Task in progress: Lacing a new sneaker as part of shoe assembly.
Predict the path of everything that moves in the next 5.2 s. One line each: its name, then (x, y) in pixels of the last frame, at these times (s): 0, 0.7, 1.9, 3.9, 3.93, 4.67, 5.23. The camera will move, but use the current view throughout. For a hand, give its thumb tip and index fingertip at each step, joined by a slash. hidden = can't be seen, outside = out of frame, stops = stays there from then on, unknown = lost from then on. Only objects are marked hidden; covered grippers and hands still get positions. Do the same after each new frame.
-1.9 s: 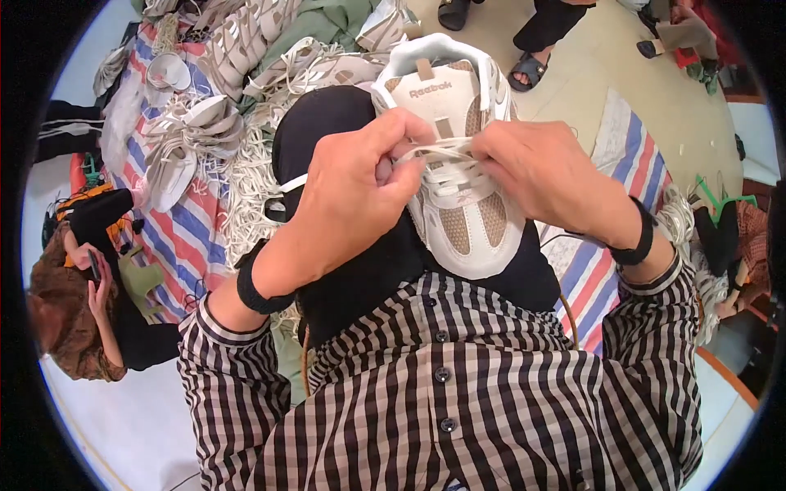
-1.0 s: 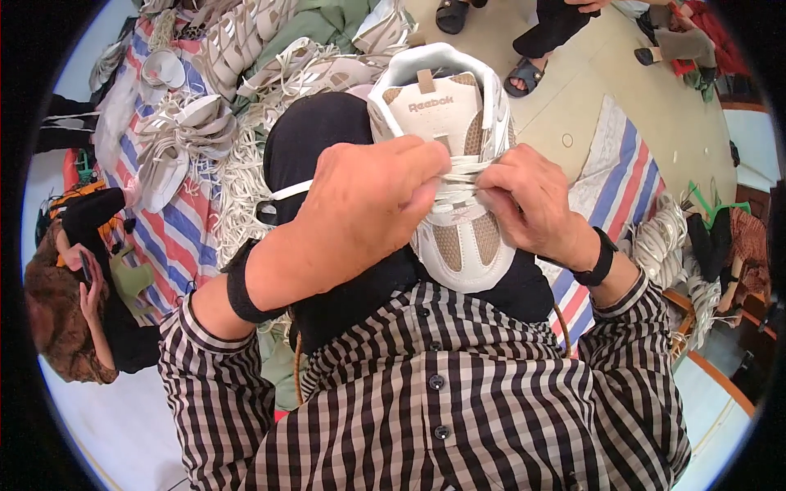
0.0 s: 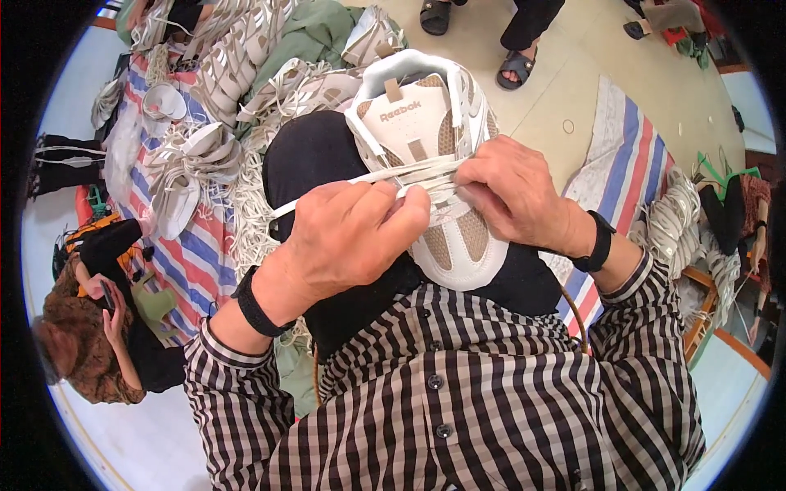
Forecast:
white flat shoelace: (430, 180) (429, 179) (440, 176) (445, 186) stops
left hand: (401, 215)/(417, 195) (394, 221)/(407, 193) (395, 187)/(389, 174) (402, 189)/(410, 175) (403, 190)/(410, 176) (436, 199)/(432, 200) (409, 204)/(410, 198)
right hand: (466, 187)/(467, 176) (470, 192)/(446, 176) (518, 139)/(516, 128) (498, 188)/(476, 177) (498, 188)/(477, 177) (493, 201)/(472, 188) (489, 201)/(472, 186)

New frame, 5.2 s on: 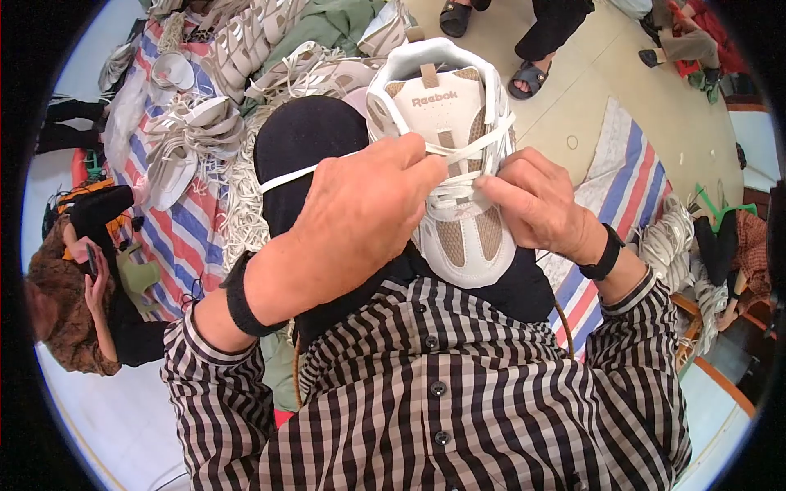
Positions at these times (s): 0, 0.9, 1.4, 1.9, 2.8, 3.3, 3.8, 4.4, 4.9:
white flat shoelace: (456, 182) (450, 177) (455, 172) (452, 172) (455, 168) (450, 162) (453, 160) (453, 156) (455, 151)
left hand: (415, 191)/(417, 185) (404, 202)/(421, 183) (417, 176)/(425, 175) (408, 173)/(415, 164) (430, 180)/(401, 186) (419, 171)/(397, 167) (419, 164)/(397, 164) (409, 167)/(396, 161) (326, 176)/(327, 162)
right hand: (493, 200)/(480, 181) (499, 192)/(479, 176) (498, 192)/(480, 176) (495, 192)/(480, 175) (500, 178)/(488, 157) (497, 153)/(503, 141) (555, 138)/(566, 135) (540, 117)/(531, 103) (593, 101)/(589, 97)

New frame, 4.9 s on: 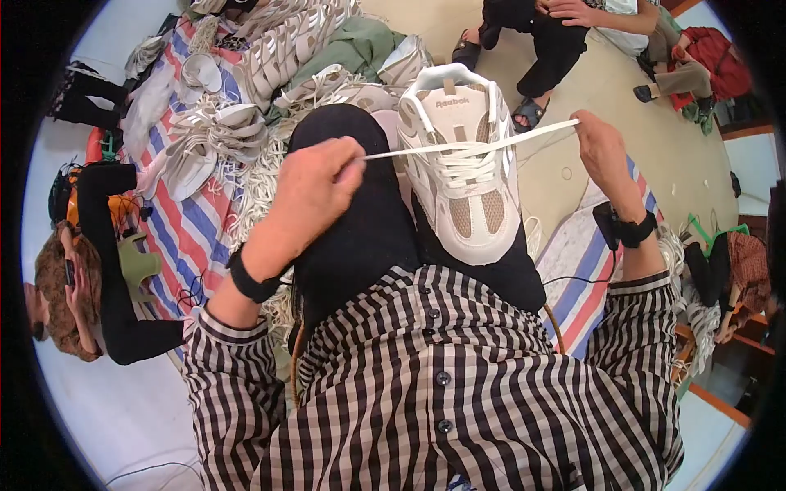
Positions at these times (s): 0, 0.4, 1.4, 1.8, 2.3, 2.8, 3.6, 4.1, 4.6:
left hand: (357, 167)/(360, 155) (272, 181)/(280, 171) (193, 240)/(194, 238) (179, 264)/(180, 261) (184, 269)/(185, 271) (190, 278)/(191, 279) (418, 141)/(418, 136) (422, 155)/(420, 149) (422, 136)/(434, 130)
right hand: (582, 124)/(578, 121) (595, 147)/(592, 148) (657, 226)/(655, 219) (655, 246)/(652, 240) (558, 154)/(557, 141) (509, 139)/(510, 131) (502, 131)/(509, 136) (500, 134)/(508, 140) (493, 129)/(503, 130)

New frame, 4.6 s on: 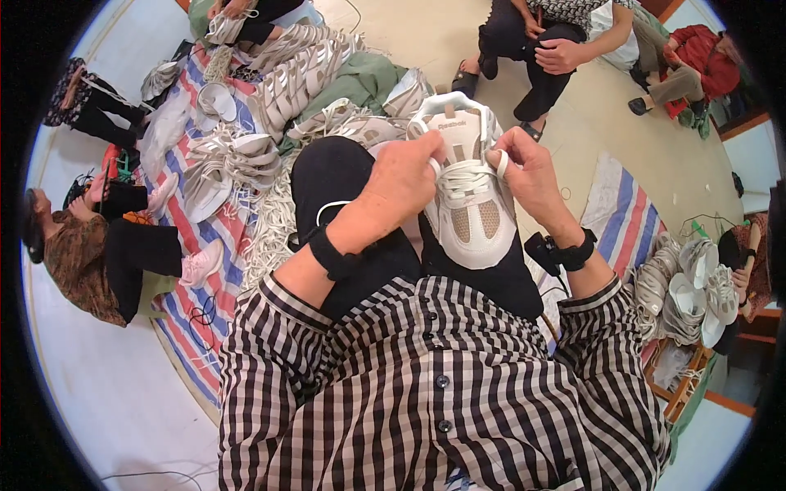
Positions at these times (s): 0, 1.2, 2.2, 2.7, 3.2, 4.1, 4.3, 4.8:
white and beige sneaker: (464, 179) (465, 192) (468, 186) (458, 208) (422, 208) (460, 182) stops
white flat shoelace: (465, 178) (468, 190) (467, 183) (453, 230) (439, 171) (458, 173) stops
left hand: (426, 163)/(437, 157) (433, 181)/(437, 172) (450, 170)/(453, 166) (515, 273)/(515, 265) (500, 54)/(509, 78) (365, 173)/(372, 155) (386, 193)/(394, 167) (392, 185)/(403, 166)
right hand: (490, 154)/(500, 155) (513, 172)/(494, 167) (479, 143)/(484, 144) (291, 215)/(307, 220) (406, 96)/(394, 94) (510, 182)/(508, 179) (505, 190)/(504, 184) (526, 186)/(526, 180)

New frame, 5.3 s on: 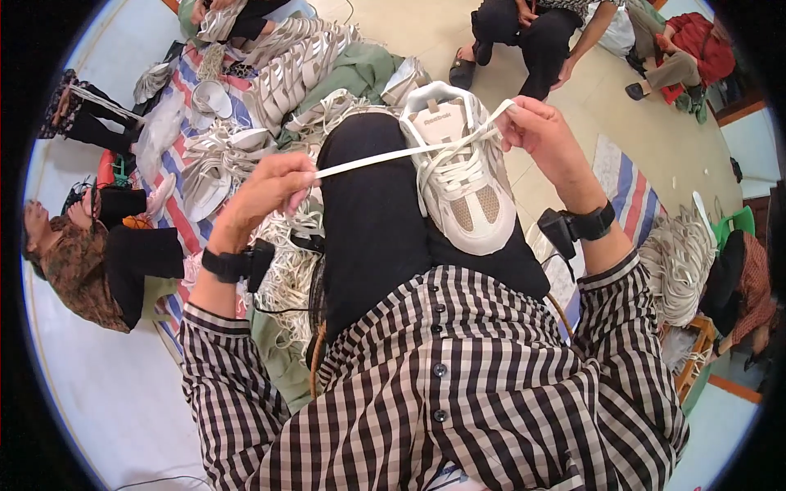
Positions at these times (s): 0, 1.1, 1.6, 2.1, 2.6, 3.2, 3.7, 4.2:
left hand: (313, 175)/(313, 186) (268, 200)/(271, 209) (227, 195)/(228, 197) (427, 179)/(420, 164) (422, 175)/(425, 167) (424, 177)/(434, 156) (405, 163)/(416, 143) (407, 159)/(414, 147)
right hand: (510, 106)/(496, 116) (484, 136)/(479, 140) (484, 134)/(478, 138) (477, 143)/(476, 136) (494, 116)/(494, 112) (651, 62)/(648, 58) (609, 76)/(605, 75) (484, 95)/(479, 90)

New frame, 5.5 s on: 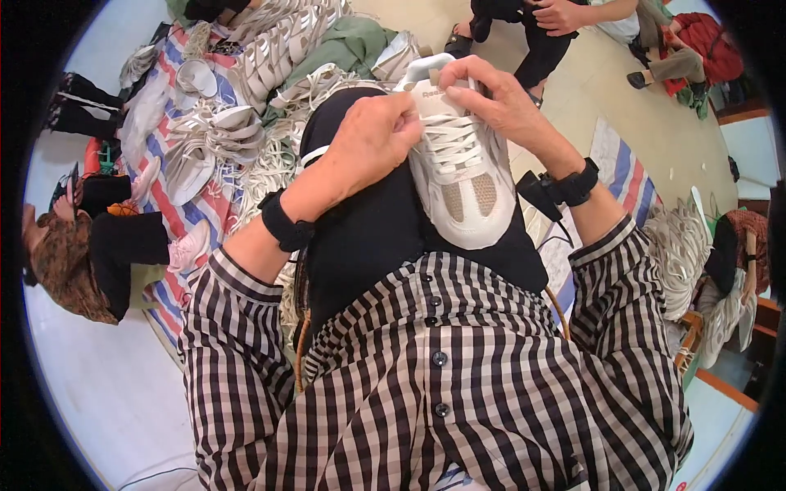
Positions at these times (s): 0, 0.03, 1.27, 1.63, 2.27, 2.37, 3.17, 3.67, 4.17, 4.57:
white and beige sneaker: (457, 151) (456, 150) (461, 159) (471, 143) (506, 148) (496, 144) (518, 151) (518, 153) stops
white flat shoelace: (452, 141) (451, 140) (466, 152) (497, 141) (515, 136) (504, 136) (528, 147) stops
left hand: (413, 126)/(406, 121) (411, 128)/(405, 123) (347, 86)/(361, 79) (437, 82)/(439, 67) (490, 88)/(496, 72) (495, 90)/(500, 71) (514, 104)/(515, 78) (519, 103)/(521, 76) (528, 106)/(527, 78) (527, 103)/(529, 74)
right hand: (454, 93)/(448, 88) (456, 91)/(450, 89) outside unknown

